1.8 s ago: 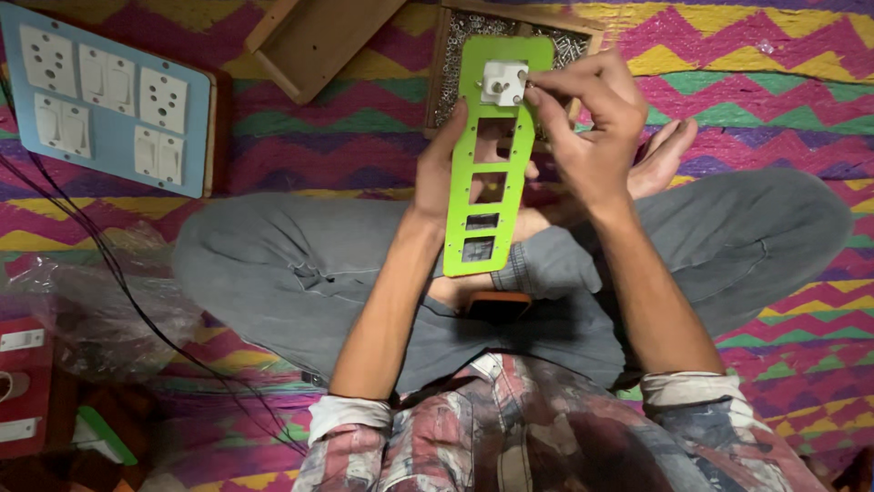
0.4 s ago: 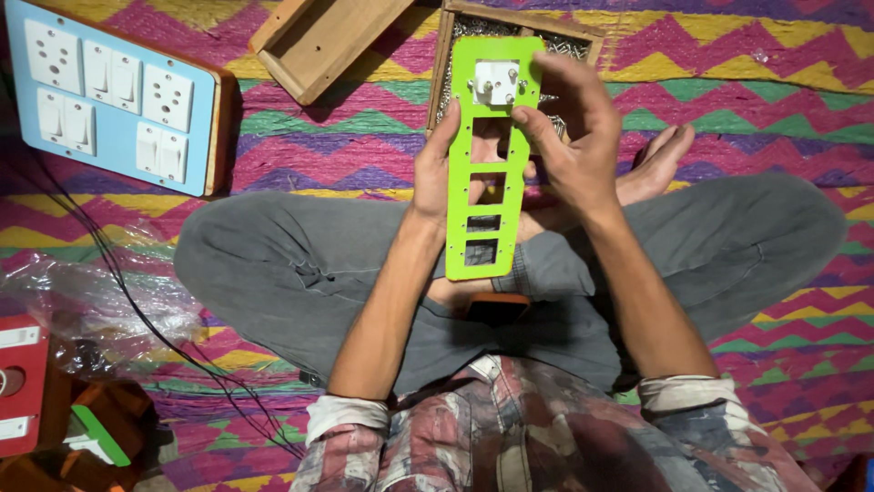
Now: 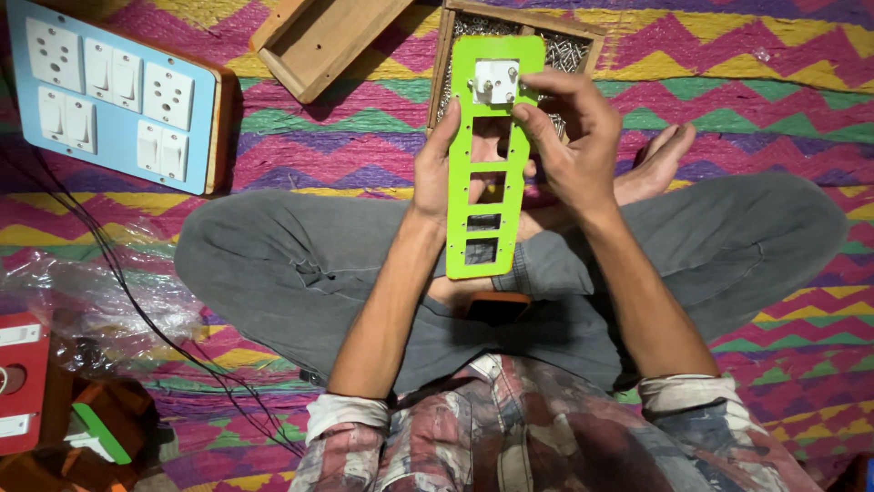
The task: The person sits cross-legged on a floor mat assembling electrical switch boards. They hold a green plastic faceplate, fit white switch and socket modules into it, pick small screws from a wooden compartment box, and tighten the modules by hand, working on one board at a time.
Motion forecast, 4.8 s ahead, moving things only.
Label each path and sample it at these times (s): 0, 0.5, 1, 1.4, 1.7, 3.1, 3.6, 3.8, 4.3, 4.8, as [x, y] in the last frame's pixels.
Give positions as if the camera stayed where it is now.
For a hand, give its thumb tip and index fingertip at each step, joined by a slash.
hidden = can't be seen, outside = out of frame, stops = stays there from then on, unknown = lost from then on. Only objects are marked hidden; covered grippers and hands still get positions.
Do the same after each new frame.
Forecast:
green plastic faceplate with white socket: [490, 156] [490, 159] [493, 159] [493, 157] [493, 158] [488, 143] stops
left hand: [452, 100]/[513, 87] [452, 101]/[509, 88] [463, 106]/[520, 107] [464, 104]/[522, 100] [462, 103]/[516, 99] [465, 69]/[520, 94] [466, 60]/[511, 74] [465, 68]/[510, 86] [465, 54]/[506, 86] [461, 50]/[513, 75]
right hand: [518, 109]/[541, 92] [520, 109]/[533, 94] [532, 87]/[547, 76] [534, 90]/[542, 80] [530, 91]/[543, 77] [528, 72]/[543, 40] [523, 79]/[529, 61] [520, 83]/[520, 62] [526, 73]/[529, 56] [527, 71]/[532, 56]

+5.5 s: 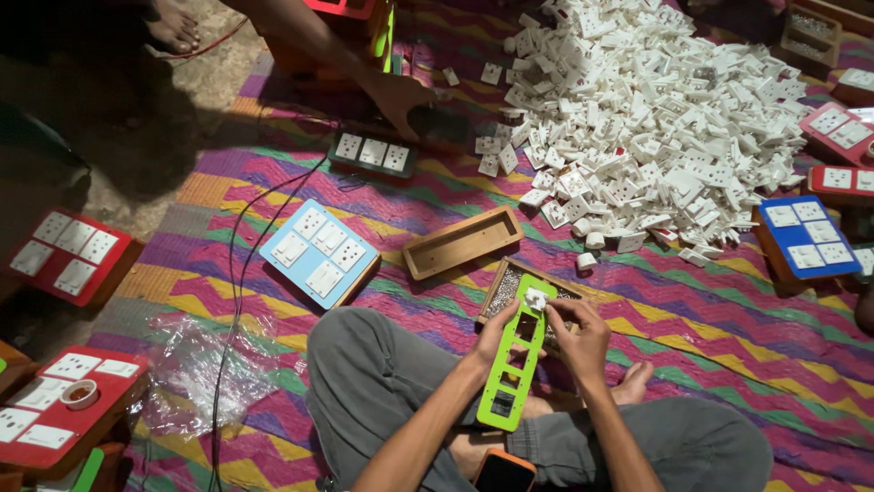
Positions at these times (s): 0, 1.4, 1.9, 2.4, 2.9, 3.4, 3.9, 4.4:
left hand: [517, 298]/[542, 322] [521, 295]/[550, 311] [506, 289]/[537, 300] [505, 289]/[533, 301] [515, 295]/[546, 313] [516, 296]/[547, 315] [518, 311]/[543, 323] [523, 316]/[544, 319]

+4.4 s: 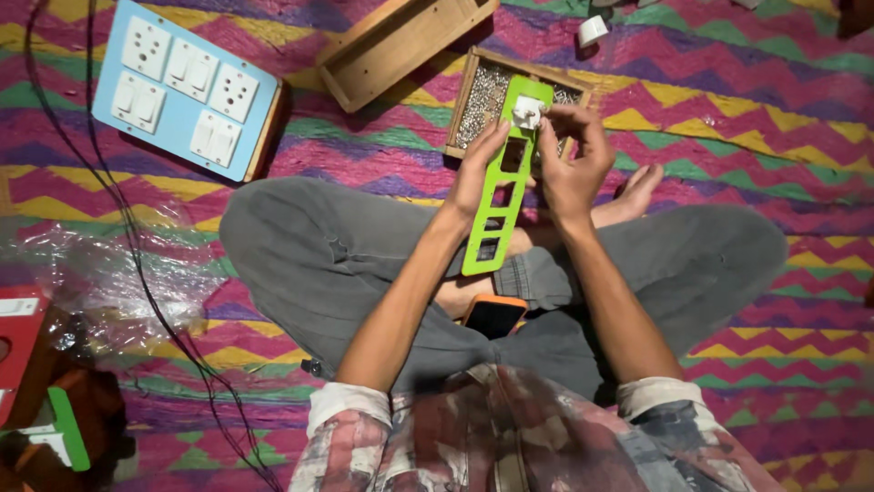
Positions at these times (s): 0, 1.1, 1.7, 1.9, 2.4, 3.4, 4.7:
green plastic faceplate with white socket: [509, 174] [503, 175] [423, 150] [431, 152] [442, 149] [499, 175] [497, 175]
left hand: [501, 125]/[528, 123] [487, 125]/[523, 136] [382, 107]/[431, 94] [391, 109]/[433, 98] [408, 105]/[441, 97] [482, 122]/[522, 133] [474, 119]/[520, 123]
right hand: [544, 123]/[557, 111] [547, 126]/[569, 113] [523, 120]/[532, 107] [514, 123]/[523, 102] [502, 124]/[508, 119] [539, 125]/[542, 113] [527, 131]/[546, 109]

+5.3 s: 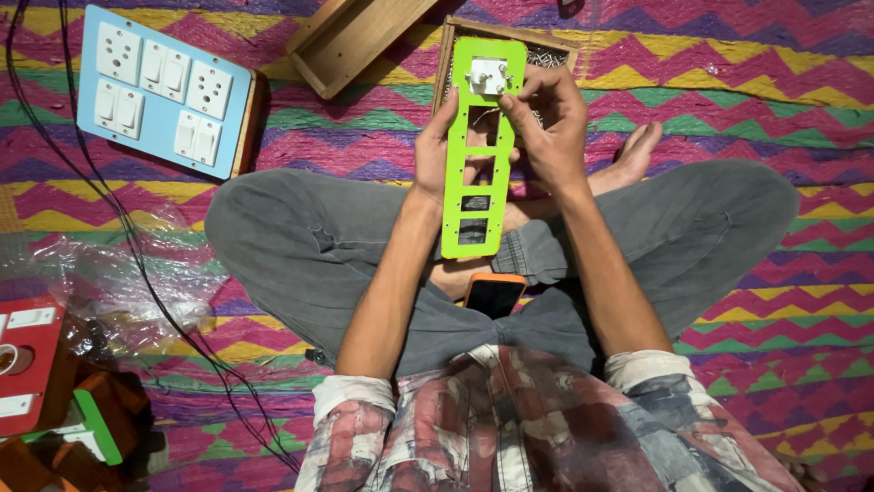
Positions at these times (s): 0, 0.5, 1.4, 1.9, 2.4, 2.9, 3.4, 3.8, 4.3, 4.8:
left hand: [450, 91]/[495, 84] [465, 99]/[500, 94] [454, 92]/[492, 94] [461, 76]/[490, 70] [463, 69]/[501, 90] [474, 65]/[516, 83] [473, 61]/[517, 86] [471, 59]/[520, 81] [472, 62]/[517, 78] [471, 63]/[513, 73]
right hand: [504, 96]/[522, 89] [514, 86]/[522, 79] [512, 90]/[513, 76] [507, 75]/[511, 65] [516, 87]/[519, 68] [528, 97]/[527, 77] [544, 68]/[543, 48] [541, 70]/[537, 53] [534, 68]/[528, 50] [532, 76]/[524, 64]

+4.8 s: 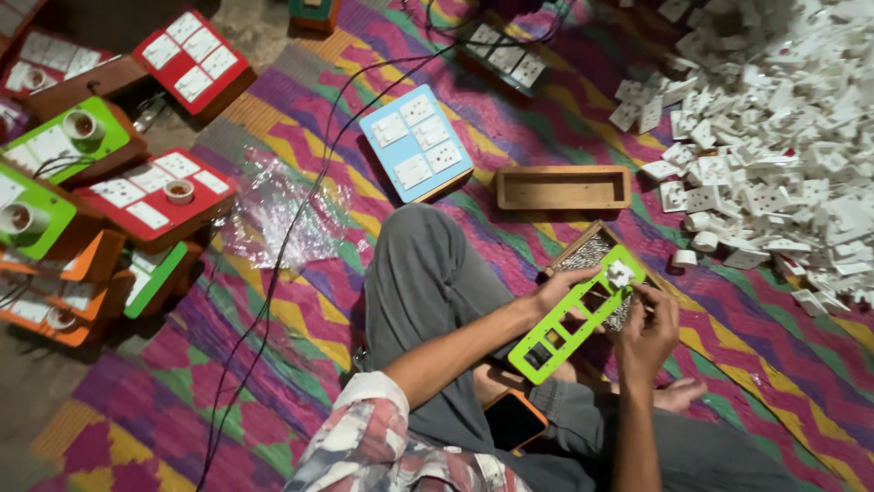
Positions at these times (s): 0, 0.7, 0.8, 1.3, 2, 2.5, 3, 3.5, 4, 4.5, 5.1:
green plastic faceplate with white socket: [579, 313] [578, 310] [577, 312] [578, 310] [576, 312] [536, 260] [566, 283] [568, 318] [562, 319] stops
left hand: [597, 265]/[620, 290] [594, 263]/[618, 286] [602, 260]/[626, 290] [597, 262]/[619, 286] [593, 264]/[617, 279] [521, 215]/[558, 229] [559, 236]/[597, 250] [578, 273]/[607, 300] [583, 274]/[605, 288] [580, 269]/[607, 288] [579, 257]/[613, 275]
right hand: [639, 298]/[638, 287] [641, 295]/[641, 287] [642, 296]/[642, 290] [639, 292]/[642, 285] [641, 298]/[642, 290] [626, 305]/[630, 297] [624, 287]/[631, 276] [621, 294]/[613, 287] [618, 293]/[609, 289] [634, 294]/[611, 290] [621, 288]/[615, 274]

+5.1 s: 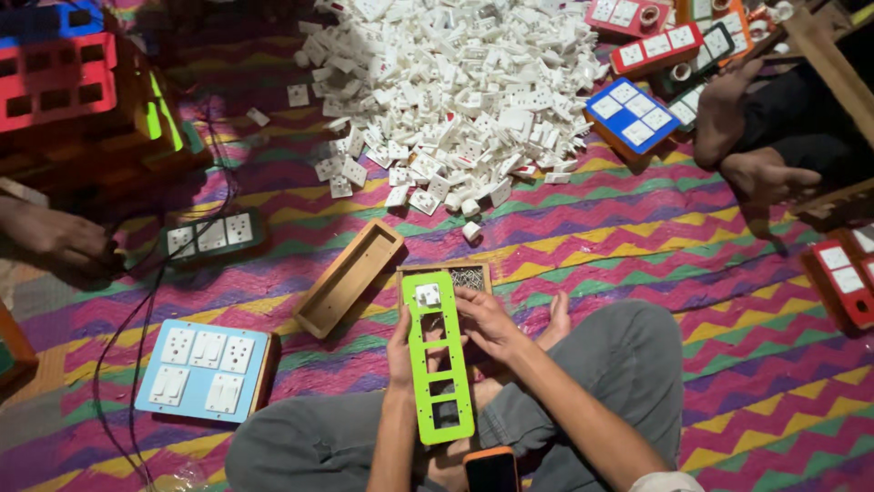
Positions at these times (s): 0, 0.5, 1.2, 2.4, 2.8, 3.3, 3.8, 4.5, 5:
green plastic faceplate with white socket: [437, 355] [443, 360] [440, 356] [462, 351] [458, 350] [465, 354] [461, 349] [461, 344] [462, 339]
left hand: [404, 308]/[437, 293] [422, 315]/[440, 303] [418, 315]/[432, 302] [452, 336]/[437, 304] [458, 336]/[440, 301] [469, 337]/[451, 300] [462, 326]/[445, 290] [441, 294]/[445, 281] [441, 289]/[437, 280]
right hand: [450, 297]/[437, 291] [448, 295]/[439, 288] [455, 281]/[441, 283] [450, 307]/[456, 288] [453, 304]/[455, 282] [456, 291]/[462, 275] [447, 290]/[456, 271] [443, 296]/[447, 282] [446, 290]/[453, 282]

